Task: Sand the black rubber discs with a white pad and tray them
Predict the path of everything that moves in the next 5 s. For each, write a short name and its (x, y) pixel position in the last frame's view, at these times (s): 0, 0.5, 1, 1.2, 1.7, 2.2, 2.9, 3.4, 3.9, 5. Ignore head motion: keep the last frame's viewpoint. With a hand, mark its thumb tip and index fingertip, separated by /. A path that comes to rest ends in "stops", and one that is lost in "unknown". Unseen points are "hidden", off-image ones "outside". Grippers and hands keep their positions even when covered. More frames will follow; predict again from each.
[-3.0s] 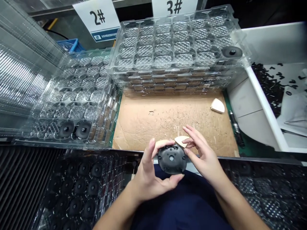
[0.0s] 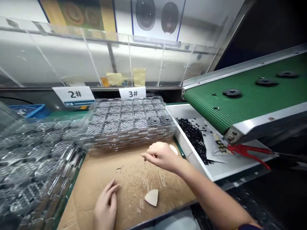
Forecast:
black rubber disc: (232, 93) (209, 145) (184, 201) (173, 225) (131, 207) (127, 217) (133, 214) (142, 220) outside (129, 216)
white wedge sanding pad: (152, 197) (152, 197) (152, 197) (152, 197) (153, 198) (145, 207) (127, 228) (148, 209) (127, 210) (127, 221)
left hand: (112, 193)/(118, 187) (116, 193)/(122, 189) (122, 203)/(124, 190) outside (123, 213)/(128, 194) (115, 224)/(125, 203) (132, 224)/(134, 197) (134, 227)/(139, 198) (133, 224)/(146, 209) (129, 226)/(133, 200)
right hand: (143, 153)/(147, 159) (203, 86)/(209, 85) unknown

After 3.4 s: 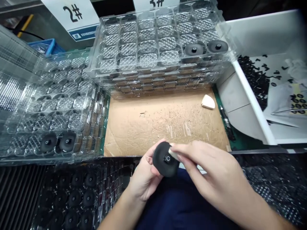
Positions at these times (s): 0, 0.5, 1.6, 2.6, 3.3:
black rubber disc: (166, 159) (166, 166) (152, 154) (170, 181) (154, 166)
white wedge sanding pad: (173, 153) (150, 151) (151, 158) hidden (153, 156)
left hand: (160, 168)/(163, 142) (159, 167)/(171, 153) (154, 165)/(156, 143) (164, 174)/(174, 156) (155, 171)/(157, 144)
right hand: (179, 158)/(169, 155) (169, 154)/(152, 159) (150, 164)/(140, 160) (168, 165)/(151, 168) (173, 169)/(160, 151)

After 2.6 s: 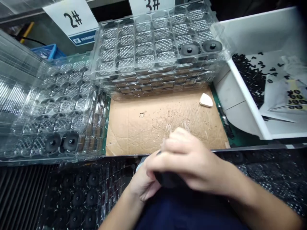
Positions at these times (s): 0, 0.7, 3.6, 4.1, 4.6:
black rubber disc: (169, 175) (152, 162) hidden (155, 159) hidden
white wedge sanding pad: hidden (152, 150) (141, 164) (169, 158) (146, 163)
left hand: (162, 166)/(172, 151) (154, 165)/(156, 141) unknown
right hand: (165, 158)/(150, 161) (170, 161)/(158, 145) (150, 165)/(137, 159) (170, 161)/(157, 158) (152, 159)/(136, 160)

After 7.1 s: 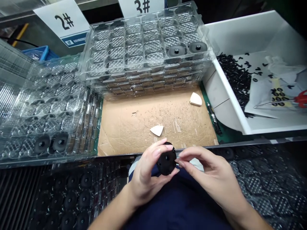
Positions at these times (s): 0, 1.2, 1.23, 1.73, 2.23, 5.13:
black rubber disc: (166, 159) (152, 164) (152, 164) (153, 170) (157, 168) hidden
left hand: (173, 171)/(158, 151) (164, 173)/(143, 161) (164, 173)/(143, 161) (161, 198)/(144, 140) (165, 193)/(149, 142) (147, 142)/(148, 131)
right hand: (181, 162)/(179, 159) (166, 164)/(169, 163) (167, 164)/(169, 164) (162, 176)/(165, 175) (176, 169)/(176, 170) (195, 147)/(190, 114)

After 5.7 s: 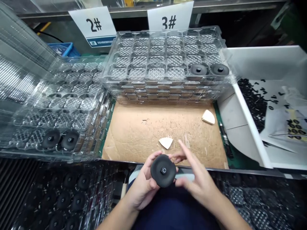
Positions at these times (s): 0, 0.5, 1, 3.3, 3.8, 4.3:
black rubber disc: (163, 171) (155, 170) (154, 166) hidden (163, 184) (161, 172)
white wedge sanding pad: (166, 142) (171, 144) (178, 146) (185, 170) (164, 173) (146, 183)
left hand: (156, 185)/(161, 153) (144, 187)/(153, 151) (148, 178)/(154, 150) unknown
right hand: (174, 171)/(178, 139) (163, 157)/(157, 152) (173, 152)/(168, 144) (193, 183)/(180, 171) (174, 175)/(155, 181) (166, 172)/(149, 173)

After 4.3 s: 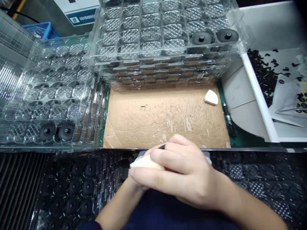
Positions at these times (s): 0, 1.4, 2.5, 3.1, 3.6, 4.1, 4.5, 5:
black rubber disc: (162, 153) (168, 166) (159, 155) (166, 148) (160, 152) (169, 161) (163, 157) (148, 149)
white wedge sanding pad: (145, 164) (165, 155) (168, 160) (165, 147) (165, 142) (166, 135) (182, 136) (185, 141)
left hand: (154, 154)/(165, 143) (163, 168)/(171, 151) (159, 169)/(157, 137) (170, 170)/(166, 134) (159, 166)/(161, 134) (160, 168)/(171, 143) (154, 165)/(166, 139) (134, 154)/(148, 134)
right hand: (167, 151)/(149, 154) (176, 154)/(156, 158) (176, 163)/(164, 149) (174, 153)/(161, 142) (181, 154)/(162, 149) (176, 142)/(162, 136) (182, 138)/(176, 132) (186, 138)/(178, 134)

